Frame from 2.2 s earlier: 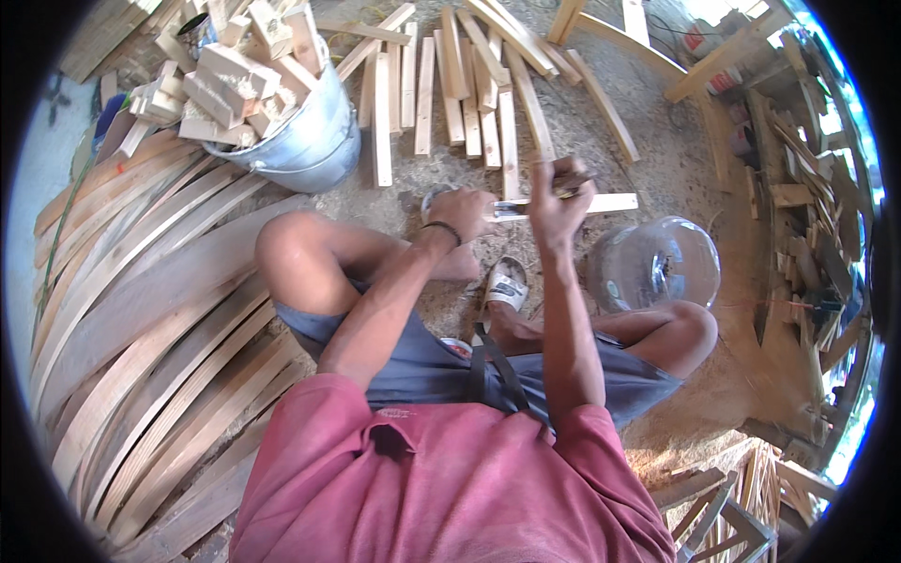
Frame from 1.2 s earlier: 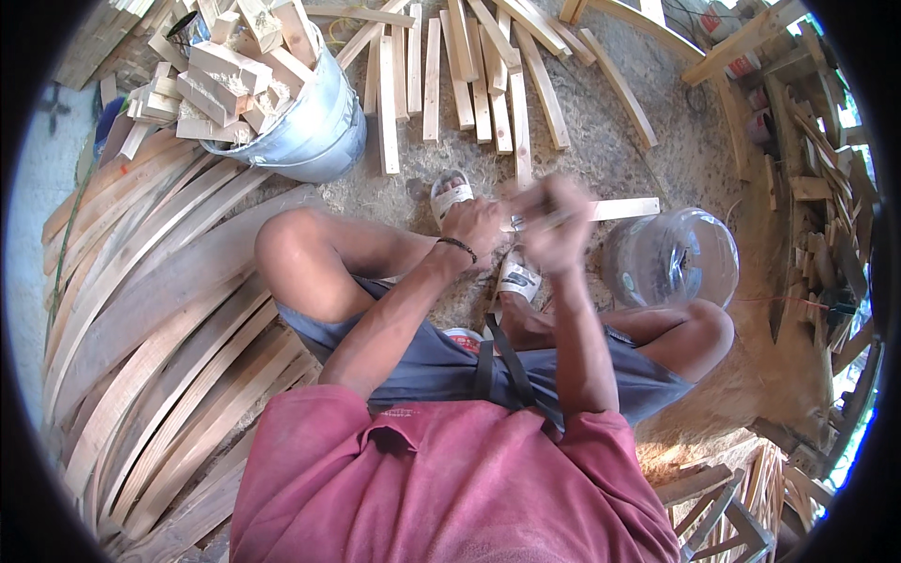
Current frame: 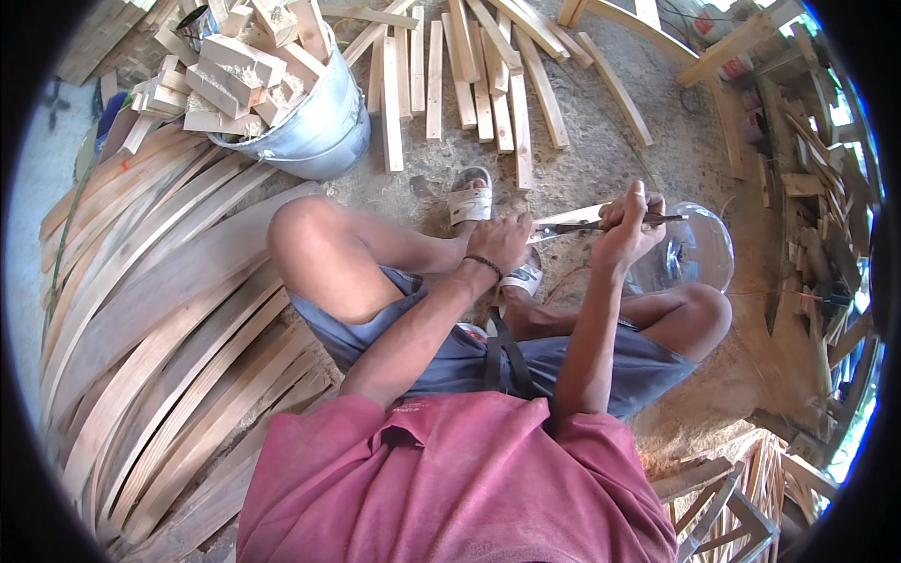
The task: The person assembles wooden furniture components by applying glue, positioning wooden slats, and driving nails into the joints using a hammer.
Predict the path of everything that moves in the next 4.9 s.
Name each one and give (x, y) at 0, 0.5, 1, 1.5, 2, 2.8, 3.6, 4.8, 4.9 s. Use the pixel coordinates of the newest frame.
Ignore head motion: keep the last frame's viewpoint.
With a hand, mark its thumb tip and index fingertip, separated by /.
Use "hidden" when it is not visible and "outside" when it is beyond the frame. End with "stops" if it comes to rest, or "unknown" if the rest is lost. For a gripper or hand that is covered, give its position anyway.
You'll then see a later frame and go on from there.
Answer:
claw hammer: (598, 224) (562, 222) (547, 207) (593, 221) (606, 212) (557, 234) (569, 202) (558, 221) (536, 227)
wooden slat frame with two crosspieces: (577, 217) (596, 208) (581, 208) (582, 214) (577, 223) (581, 225) (565, 213) stops
short wooden block: hidden hidden hidden hidden hidden hidden hidden (423, 49) (503, 105)
left hand: (526, 246)/(520, 224) (514, 230)/(512, 219) (513, 220)/(510, 209) (526, 235)/(522, 221) (534, 239)/(520, 220) (533, 246)/(522, 220) (473, 188)/(464, 159) (373, 52)/(335, 17) (482, 84)/(452, 34)
right hand: (638, 182)/(634, 209) (547, 179)/(555, 212) (519, 169)/(539, 201) (559, 238)/(581, 242) (576, 210)/(594, 229) (532, 264)/(546, 257) (562, 194)/(573, 208) (503, 223)/(531, 227) (474, 239)/(503, 242)

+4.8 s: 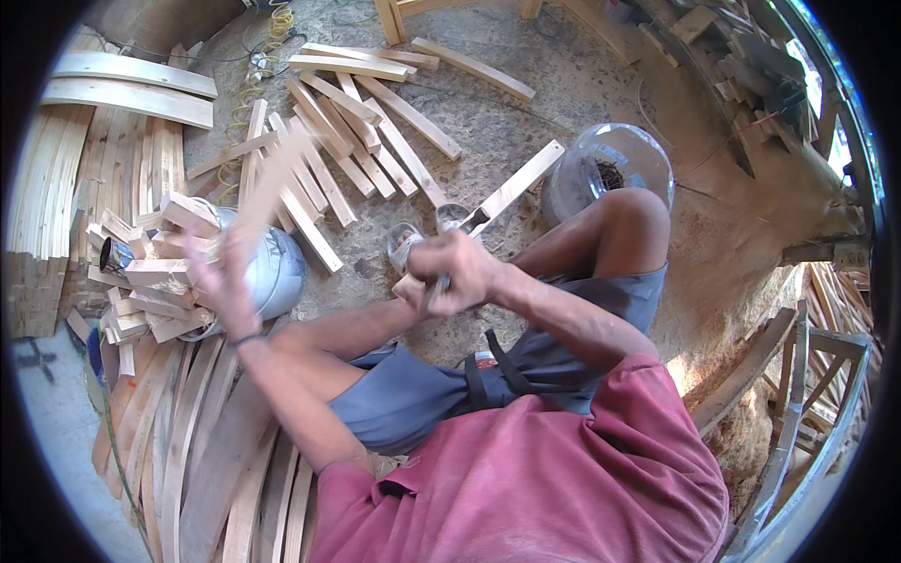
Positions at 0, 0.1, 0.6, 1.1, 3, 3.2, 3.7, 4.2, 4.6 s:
claw hammer: (453, 260) (441, 275) (438, 276) (423, 272) (434, 279) (431, 265) (529, 167) (550, 177) (578, 228)
wooden slat frame with two crosspieces: (496, 204) (496, 204) (496, 204) (496, 204) (504, 231) (491, 236) (498, 230) (490, 211) (478, 190)
short wooden block: (268, 190) (358, 186) (476, 233) (479, 251) (478, 247) (395, 214) stops
metal nail: hidden hidden hidden hidden hidden hidden (441, 204) (478, 205) (472, 265)
left hand: (231, 231)/(191, 216) (323, 191)/(281, 159) (457, 204)/(451, 182) (461, 217)/(460, 215) (450, 282)/(436, 261) (438, 294)/(424, 271) (440, 287)/(425, 264) (430, 273)/(420, 259) (429, 253)/(419, 238)
right hand: (408, 295)/(435, 280) (396, 320)/(420, 307) (389, 341)/(390, 326) (367, 322)/(367, 305) (411, 348)/(425, 328) (404, 341)/(449, 301) (651, 114)/(604, 150) (627, 83)/(599, 130) (707, 159)/(657, 205)

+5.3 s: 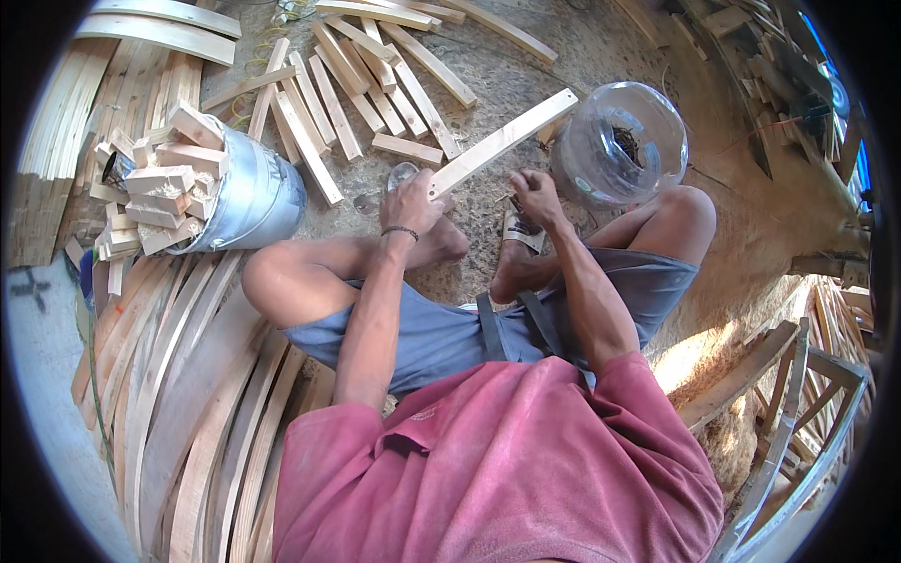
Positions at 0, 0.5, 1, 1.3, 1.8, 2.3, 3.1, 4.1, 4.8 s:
claw hammer: (527, 208) (520, 158) (511, 140) stops
wooden slat frame with two crosspieces: (493, 145) (452, 105) (437, 126) (435, 144) (418, 145) (424, 152) (421, 143) stops
left hand: (446, 196)/(431, 184) (422, 180)/(408, 175) (407, 195)/(417, 193) (406, 204)/(406, 212) (393, 196)/(399, 225) (399, 199)/(406, 221) (396, 201)/(402, 227) (408, 219)/(380, 195) (373, 210)/(359, 178)
right hand: (512, 170)/(518, 188) (518, 173)/(541, 150) (454, 246)/(460, 226) (449, 264)/(457, 251) (449, 261)/(456, 249) (452, 265)/(457, 253) (447, 267)/(455, 252) (459, 236)/(470, 217) (483, 197)/(482, 196)

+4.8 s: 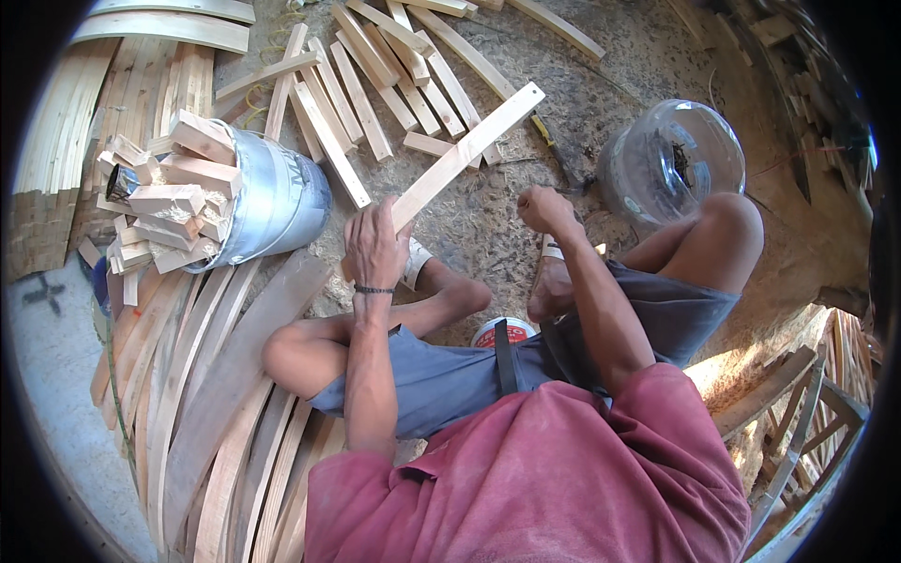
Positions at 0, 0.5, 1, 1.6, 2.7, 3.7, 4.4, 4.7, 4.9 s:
claw hammer: (556, 148) (556, 148) (556, 148) (559, 159) (561, 232) (586, 147) (610, 139) (608, 133) (585, 144)
wooden slat frame with two crosspieces: (458, 158) (470, 174) (457, 183) (459, 180) (456, 181) stops
metal nail: hidden hidden (537, 176) (537, 131) (543, 119) stops
left hand: (406, 227)/(392, 195) (421, 230)/(409, 194) (503, 176)/(493, 146) (522, 140)/(520, 135) (530, 125)/(527, 120) stops
right hand: (523, 210)/(522, 208) (523, 174)/(523, 176) (539, 172)/(539, 175) (555, 158)/(564, 148) (567, 220)/(560, 209) (588, 164)/(594, 174) (605, 150)/(605, 162) (602, 151)/(603, 160) (587, 155)/(592, 169)

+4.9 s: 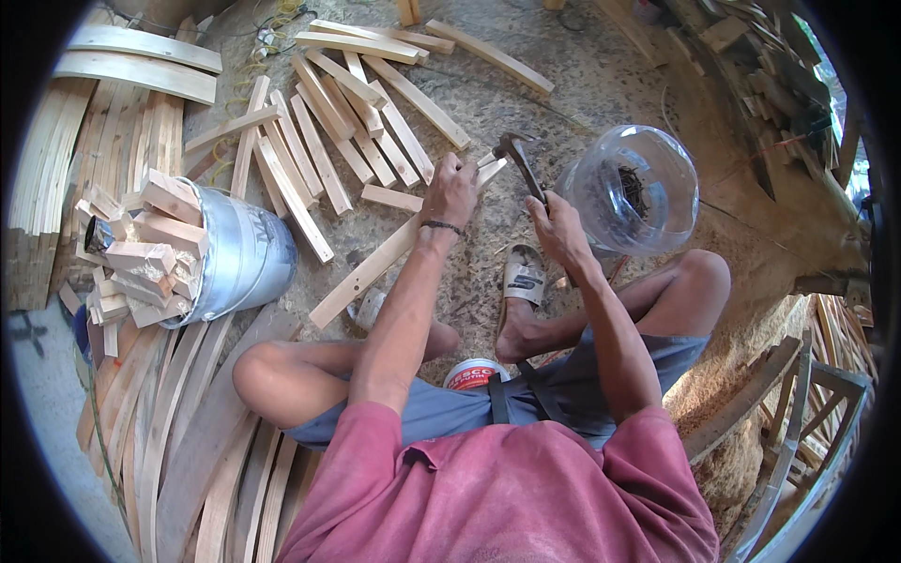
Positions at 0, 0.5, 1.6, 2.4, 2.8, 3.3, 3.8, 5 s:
claw hammer: (532, 183) (556, 181) (455, 232) (408, 281) (401, 297) (463, 412) (414, 274) (440, 251)
wooden slat frame with two crosspieces: (408, 236) (410, 237) (372, 267) stops
metal nail: (487, 165) (490, 165) (336, 287) (343, 286) (342, 285) (344, 284) (341, 289) (344, 294)
left hand: (472, 175)/(473, 171) (474, 182)/(476, 180) (321, 299)/(319, 291) (331, 298)/(329, 291) stops
right hand: (533, 195)/(540, 207) (557, 196)/(554, 202) (456, 248)/(464, 259) (417, 304)/(435, 302) (416, 317)/(433, 313) (451, 385)/(419, 346) (426, 292)/(442, 294) (449, 276)/(460, 283)

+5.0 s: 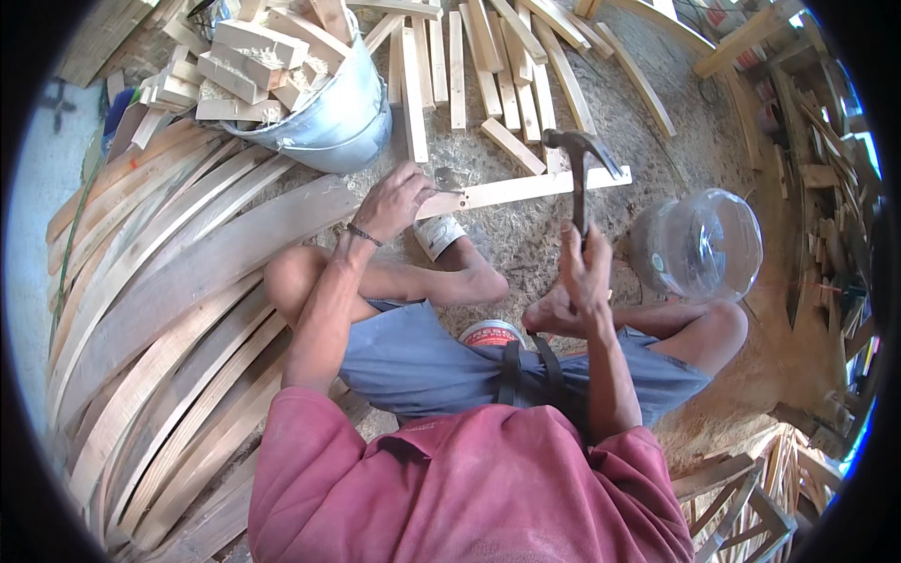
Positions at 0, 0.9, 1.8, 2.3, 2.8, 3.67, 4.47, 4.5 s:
claw hammer: (580, 197) (620, 245) (611, 243) (606, 242) (606, 242) hidden hidden hidden
wooden slat frame with two crosspieces: (510, 190) (530, 161) (575, 77) (515, 188) (509, 199) (492, 190) (483, 189) (483, 189)
metal nail: (449, 191) (470, 147) (408, 114) (360, 116) (399, 122) (408, 141) stops
left hand: (428, 190)/(429, 183) (466, 153)/(457, 147) (386, 124)/(379, 128) (334, 110)/(340, 120) (388, 126)/(379, 136) (399, 144)/(394, 150) stops
right hand: (568, 224)/(567, 238) (612, 258)/(623, 258) (541, 108)/(539, 56) (495, 198)/(489, 179) (491, 205)/(485, 188) (508, 203)/(491, 187) (582, 196)/(599, 170) (584, 196)/(605, 173)

